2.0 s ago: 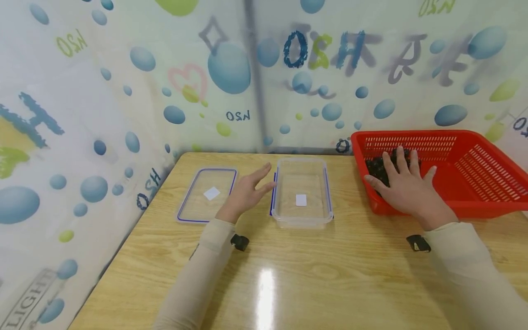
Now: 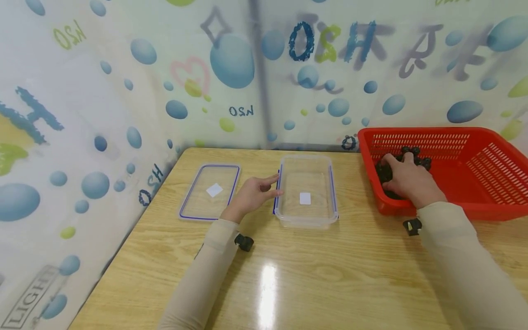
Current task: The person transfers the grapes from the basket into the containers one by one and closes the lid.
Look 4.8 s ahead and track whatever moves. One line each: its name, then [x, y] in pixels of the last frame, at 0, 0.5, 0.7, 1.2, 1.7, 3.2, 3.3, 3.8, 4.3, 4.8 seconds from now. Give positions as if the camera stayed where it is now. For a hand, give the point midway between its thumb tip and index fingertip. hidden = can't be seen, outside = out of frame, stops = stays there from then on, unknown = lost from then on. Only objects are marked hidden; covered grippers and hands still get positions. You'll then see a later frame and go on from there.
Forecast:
bunch of dark grapes: [386, 174] [386, 173] [385, 170] [382, 136] [319, 150] [305, 174] [305, 173] [305, 177] stops
right hand: [379, 175] [381, 175] [383, 172] [383, 135] [320, 145] [307, 171] [308, 170] [306, 174] [307, 174] [351, 142]

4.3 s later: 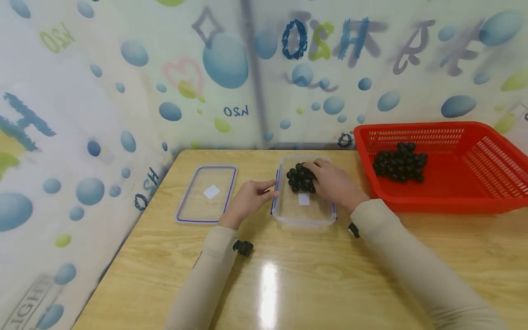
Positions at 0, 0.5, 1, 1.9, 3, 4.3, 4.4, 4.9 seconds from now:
bunch of dark grapes: [401, 164] [401, 164] [398, 163] [395, 164] [399, 151] [320, 168] [317, 172] [297, 199]
right hand: [304, 173] [347, 140] [390, 154] [388, 165] [395, 150] [320, 168] [313, 173] [297, 198]

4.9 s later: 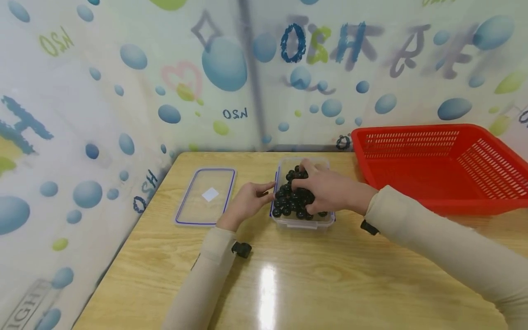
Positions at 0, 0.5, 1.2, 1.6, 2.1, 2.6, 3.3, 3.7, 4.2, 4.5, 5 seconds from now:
left hand: [272, 189] [273, 189] [281, 185] [278, 183] [278, 183] [278, 183] [260, 173] [198, 167] [179, 184] [177, 189] [178, 191]
right hand: [296, 200] [297, 204] [302, 206] [297, 205] [294, 202] [294, 202] [295, 191] [253, 166] [231, 181] [234, 183] [231, 187]

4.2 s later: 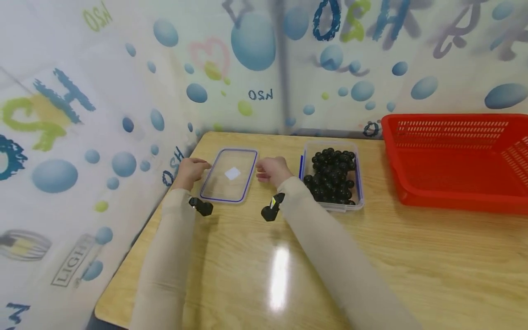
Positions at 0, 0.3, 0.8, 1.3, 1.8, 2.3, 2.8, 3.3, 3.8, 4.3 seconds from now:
clear plastic lid with blue trim: [229, 175] [229, 175] [230, 175] [230, 174] [236, 161] [268, 152] [300, 147] [334, 151] [343, 144] [341, 124]
left hand: [204, 164] [201, 168] [202, 171] [202, 171] [208, 162] [236, 151] [264, 146] [295, 147] [304, 142] [300, 126]
right hand: [254, 164] [256, 165] [254, 169] [251, 168] [256, 152] [290, 143] [326, 138] [361, 141] [373, 135] [374, 122]

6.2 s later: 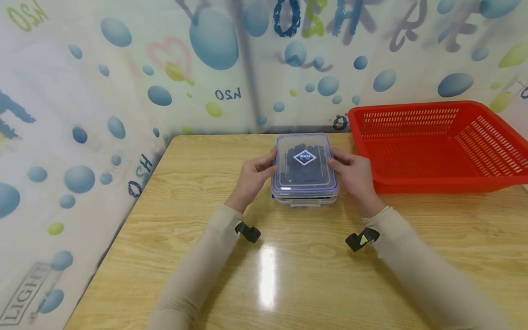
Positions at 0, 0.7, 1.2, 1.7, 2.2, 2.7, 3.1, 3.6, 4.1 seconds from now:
right hand: [327, 152] [325, 159] [323, 161] [330, 166] [331, 162] [326, 161] stops

